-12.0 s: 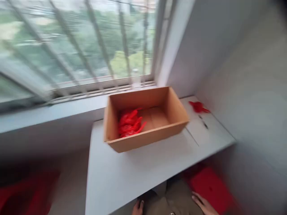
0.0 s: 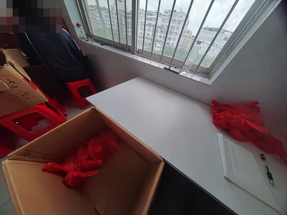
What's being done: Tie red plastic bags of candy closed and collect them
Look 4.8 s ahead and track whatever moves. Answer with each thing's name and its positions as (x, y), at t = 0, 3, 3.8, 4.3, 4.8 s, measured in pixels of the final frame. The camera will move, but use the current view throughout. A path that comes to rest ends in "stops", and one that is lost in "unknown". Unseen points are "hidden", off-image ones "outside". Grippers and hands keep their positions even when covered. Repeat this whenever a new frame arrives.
red plastic bag of candy: hidden (274, 100) (285, 84) (218, 136) (204, 138)

